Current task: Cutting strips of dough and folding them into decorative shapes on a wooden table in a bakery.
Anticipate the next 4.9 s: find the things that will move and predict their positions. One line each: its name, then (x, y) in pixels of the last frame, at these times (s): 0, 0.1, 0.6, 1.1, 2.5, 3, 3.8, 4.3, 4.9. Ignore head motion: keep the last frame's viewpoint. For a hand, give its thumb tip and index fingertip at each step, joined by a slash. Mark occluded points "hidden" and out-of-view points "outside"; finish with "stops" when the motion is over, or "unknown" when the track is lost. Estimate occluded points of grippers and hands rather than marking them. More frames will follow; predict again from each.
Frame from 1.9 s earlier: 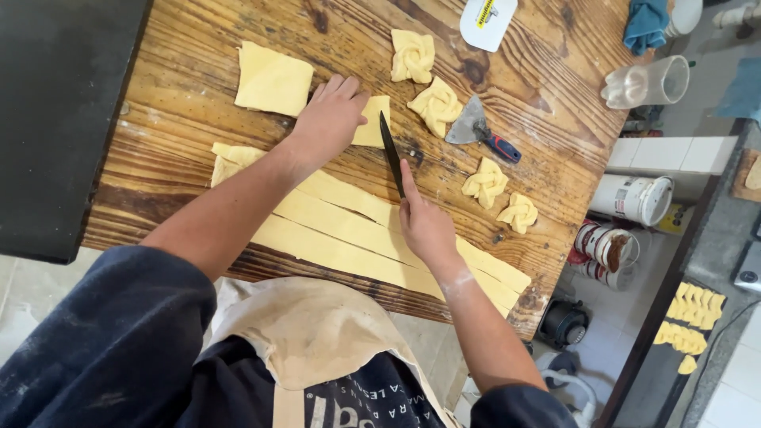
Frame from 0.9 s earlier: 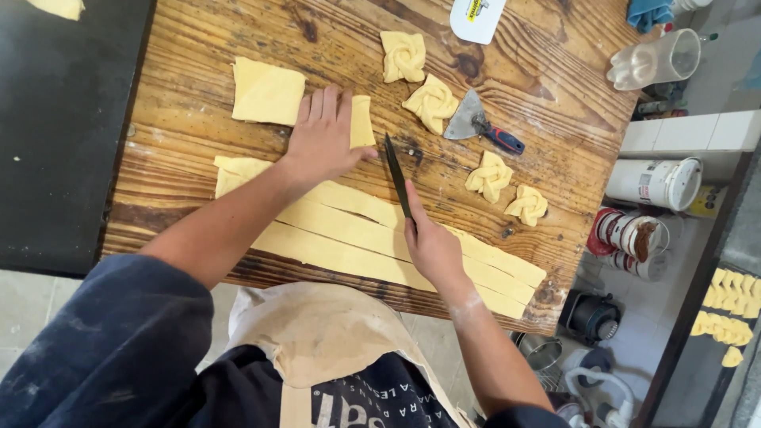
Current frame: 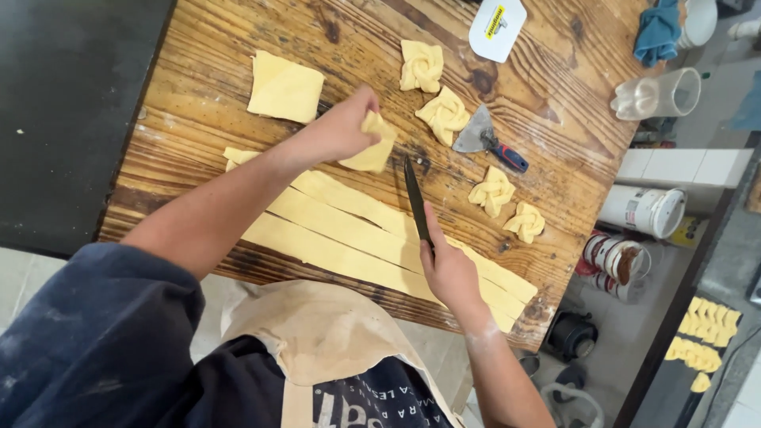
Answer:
black kitchen knife: (419, 209) (415, 199) (409, 154) (435, 202) (434, 162) (436, 177) stops
yellow pastry dough piece: (372, 143) (377, 133) (370, 123) (369, 137) (361, 134) (360, 131) (357, 136) (365, 130) (365, 133)
left hand: (379, 149)/(376, 119) (364, 130)/(376, 98) (353, 109)/(378, 88) (368, 137)/(376, 116) (361, 137)/(354, 114) (360, 132)/(349, 114) (352, 136)/(349, 122) (349, 139)/(351, 131) (348, 141)/(355, 129)
right hand: (423, 248)/(424, 204) (420, 239)/(427, 198) (426, 188)/(418, 151) (442, 232)/(437, 191) (434, 206)/(441, 170) (384, 155)/(376, 145) (353, 141)/(370, 123) (371, 139)/(375, 136) (347, 150)/(351, 148)

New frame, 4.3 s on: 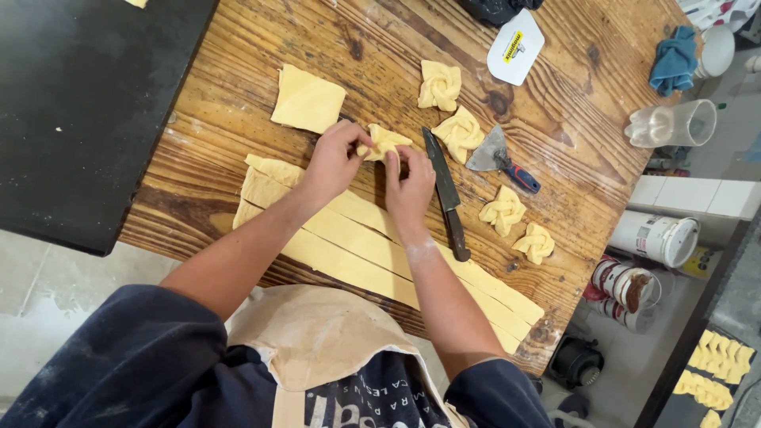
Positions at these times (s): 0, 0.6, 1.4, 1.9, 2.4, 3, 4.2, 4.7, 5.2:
yellow pastry dough piece: (383, 144) (382, 147) (394, 152) (398, 163) (399, 164) (402, 169) (399, 167) (395, 163) (399, 158)
left hand: (366, 151)/(369, 144) (366, 153)/(373, 143) (390, 156)/(391, 125) (393, 144)/(391, 137) (386, 160)/(393, 147) (388, 173)/(400, 149) (393, 162)/(402, 163) (378, 159)/(390, 149) (381, 162)/(393, 153)
right hand: (389, 153)/(392, 150) (364, 162)/(368, 161) (386, 179)/(389, 165) (405, 191)/(393, 170) (394, 179)/(395, 169) (428, 153)/(428, 148) (405, 173)/(420, 154) (406, 140)/(423, 133) (386, 166)/(398, 161)

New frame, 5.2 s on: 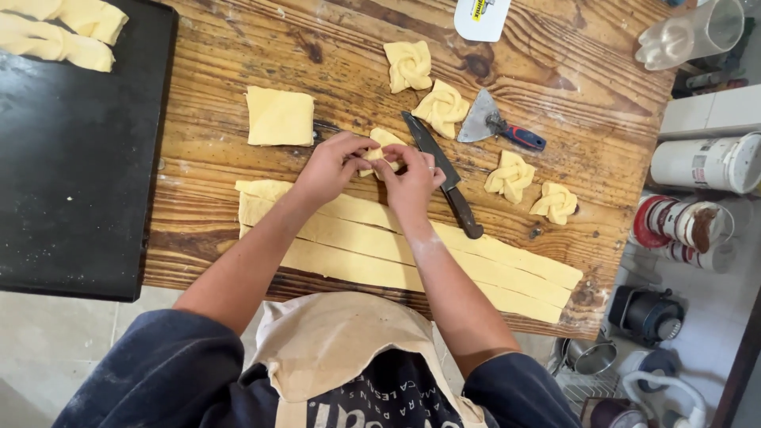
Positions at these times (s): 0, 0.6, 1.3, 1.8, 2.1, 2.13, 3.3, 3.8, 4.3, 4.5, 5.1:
yellow pastry dough piece: (382, 150) (387, 157) (387, 163) (388, 166) (392, 158) (392, 158) (386, 158) stops
left hand: (365, 158)/(374, 147) (384, 158)/(387, 142) (369, 167)/(378, 159) (384, 171)/(385, 147) (379, 149)/(388, 138) (378, 154)/(387, 139) (380, 164)/(383, 156) (374, 167)/(366, 152) (378, 188)/(385, 176) (372, 188)/(384, 171) (367, 183)/(381, 169)
right hand: (371, 161)/(383, 153) (392, 176)/(384, 165) (384, 174)/(390, 168) (387, 186)/(389, 171) (403, 172)/(393, 159) (398, 174)/(393, 161) (381, 170)/(381, 163) (381, 195)/(384, 171) (411, 189)/(391, 171) (413, 185)/(392, 161) (416, 188)/(396, 178)

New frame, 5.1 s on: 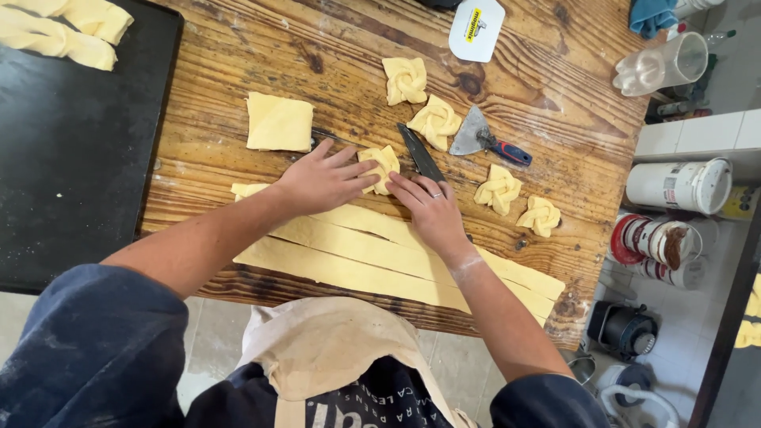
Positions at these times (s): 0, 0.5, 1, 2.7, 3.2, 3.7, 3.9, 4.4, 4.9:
yellow pastry dough piece: (379, 169) (381, 167) (377, 173) hidden hidden hidden (367, 127) stops
yellow pastry dough piece: (279, 122) (279, 122) (279, 122) hidden hidden (260, 125) (248, 146) (217, 181) (223, 124)
flat yellow dough square: hidden hidden hidden hidden hidden hidden hidden (253, 122) (290, 96)
left hand: (362, 190)/(375, 177) (355, 184)/(380, 172) (353, 222)/(371, 207) unknown
right hand: (409, 197)/(389, 187) (406, 179)/(385, 168) (396, 195)/(378, 173) unknown

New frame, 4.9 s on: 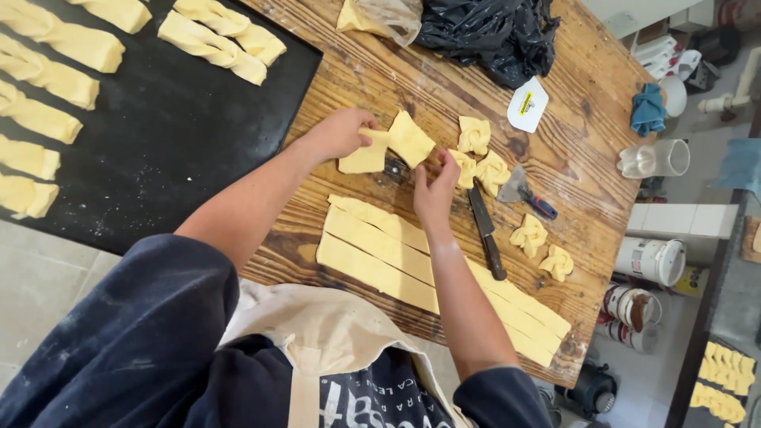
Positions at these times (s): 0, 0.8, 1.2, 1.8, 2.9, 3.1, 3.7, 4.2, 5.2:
black kitchen knife: (485, 226) (481, 225) (471, 240) (392, 178) (378, 169) (376, 171) (391, 197) (372, 179) (382, 160)
yellow pastry dough piece: (365, 151) (362, 148) (361, 149) (361, 146) (348, 143) (349, 142) (350, 145) (345, 146) (349, 127)
left hand: (371, 147)/(372, 137) (362, 160)/(358, 130) (357, 155)/(355, 129) (356, 152)/(357, 124) (348, 156)/(348, 119) (347, 154)/(348, 119) (357, 176)/(349, 121) (344, 150)/(338, 129) (347, 119)/(348, 101)
right hand: (421, 166)/(440, 152) (486, 253)/(491, 238) (462, 256)/(470, 240) (400, 204)/(397, 168) (390, 196)/(381, 160) (389, 199)/(378, 164) (398, 222)/(396, 185) (386, 204)/(373, 167) (391, 182)/(382, 146)

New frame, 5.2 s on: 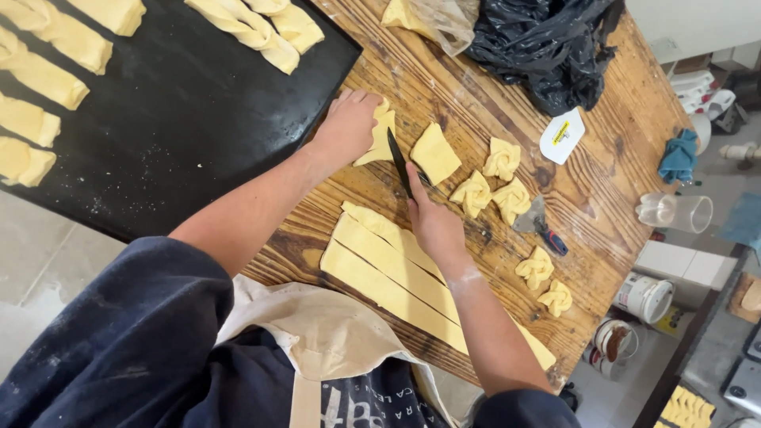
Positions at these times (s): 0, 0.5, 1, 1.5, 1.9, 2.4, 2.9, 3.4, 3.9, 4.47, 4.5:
black kitchen knife: (404, 176) (458, 226) (475, 214) stops
yellow pastry dough piece: (376, 133) (373, 143) (402, 178) (378, 174) (375, 175) (378, 171) (382, 165) (383, 166) (383, 164) (386, 170) (387, 169)
left hand: (374, 123)/(379, 103) (379, 141)/(378, 121) (396, 172)/(393, 148) (374, 168)/(378, 158) (359, 172)/(366, 178) (365, 176)/(374, 154) (368, 168)/(373, 161) (368, 171)/(372, 159) (366, 173)/(372, 172) (380, 178)/(377, 158) (384, 179)/(376, 154)
right hand: (411, 205)/(409, 165) (452, 240)/(456, 202) (416, 191)/(426, 175) (361, 192)/(393, 155) (374, 162)/(384, 155) (354, 204)/(384, 172) (377, 181)/(384, 173) (366, 176)/(378, 172) (369, 179)/(375, 170) (389, 188)/(380, 182) (391, 187)/(382, 183)

